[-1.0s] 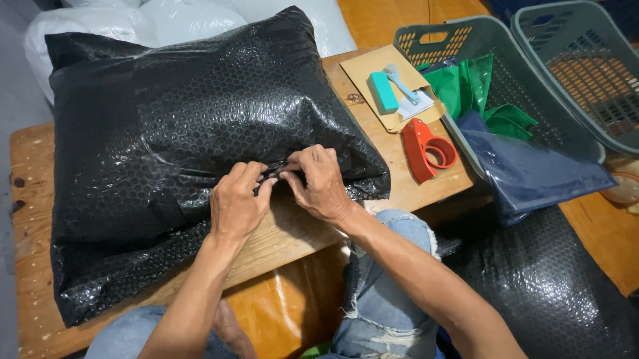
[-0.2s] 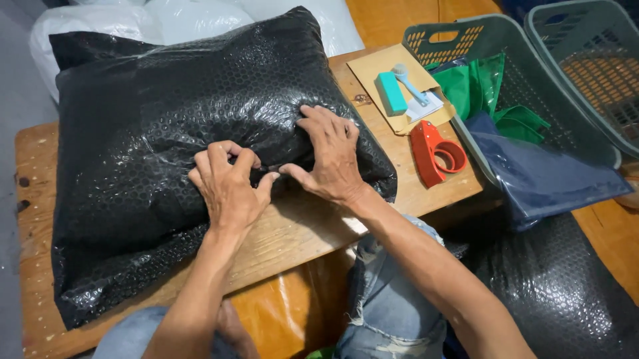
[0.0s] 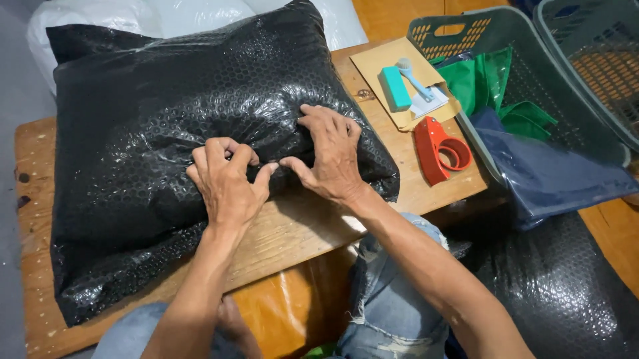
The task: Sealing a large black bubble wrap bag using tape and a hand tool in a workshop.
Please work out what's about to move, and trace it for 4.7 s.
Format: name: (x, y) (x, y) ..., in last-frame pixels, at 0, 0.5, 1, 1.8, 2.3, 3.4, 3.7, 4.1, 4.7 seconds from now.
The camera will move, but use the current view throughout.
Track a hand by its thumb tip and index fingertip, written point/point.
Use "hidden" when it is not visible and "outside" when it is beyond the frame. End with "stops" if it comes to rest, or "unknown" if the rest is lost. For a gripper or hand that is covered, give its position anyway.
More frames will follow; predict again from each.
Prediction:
large black bubble wrap package: (205, 136) (204, 134) (200, 135) (201, 134) (207, 134) (194, 137) (200, 136) (194, 137) (188, 137)
left hand: (269, 168)/(251, 168) (265, 159)/(250, 167) (268, 162)/(251, 166) (270, 178)/(251, 163) (238, 176)/(224, 163) (193, 217)/(153, 174) (190, 227)/(206, 226) (180, 224)/(204, 225) (165, 210)/(197, 229)
right hand: (279, 160)/(300, 123) (280, 154)/(297, 122) (278, 163)/(297, 121) (284, 180)/(295, 123) (281, 166)/(298, 120) (212, 240)/(213, 239) (206, 245)/(212, 241) (201, 243)/(205, 237) (197, 230)/(199, 227)

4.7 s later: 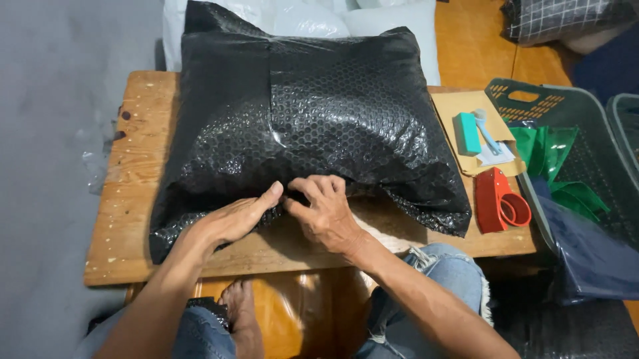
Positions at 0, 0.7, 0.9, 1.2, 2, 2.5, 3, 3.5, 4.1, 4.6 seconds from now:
left hand: (279, 180)/(277, 207) (271, 228)/(250, 202) (261, 199)/(254, 196) (256, 192)/(248, 191) (265, 193)/(256, 192) (211, 195)/(195, 201) (178, 249)/(178, 240) (170, 241)/(172, 237) (188, 252)/(184, 241) (180, 237)/(154, 239)
right hand: (292, 207)/(288, 205) (288, 191)/(290, 191) (286, 190)/(289, 191) (273, 187)/(289, 172) (284, 189)/(300, 158) (280, 180)/(297, 157) (280, 180)/(298, 157) (280, 181)/(299, 158) (283, 181)/(301, 159) (279, 186)/(298, 161)

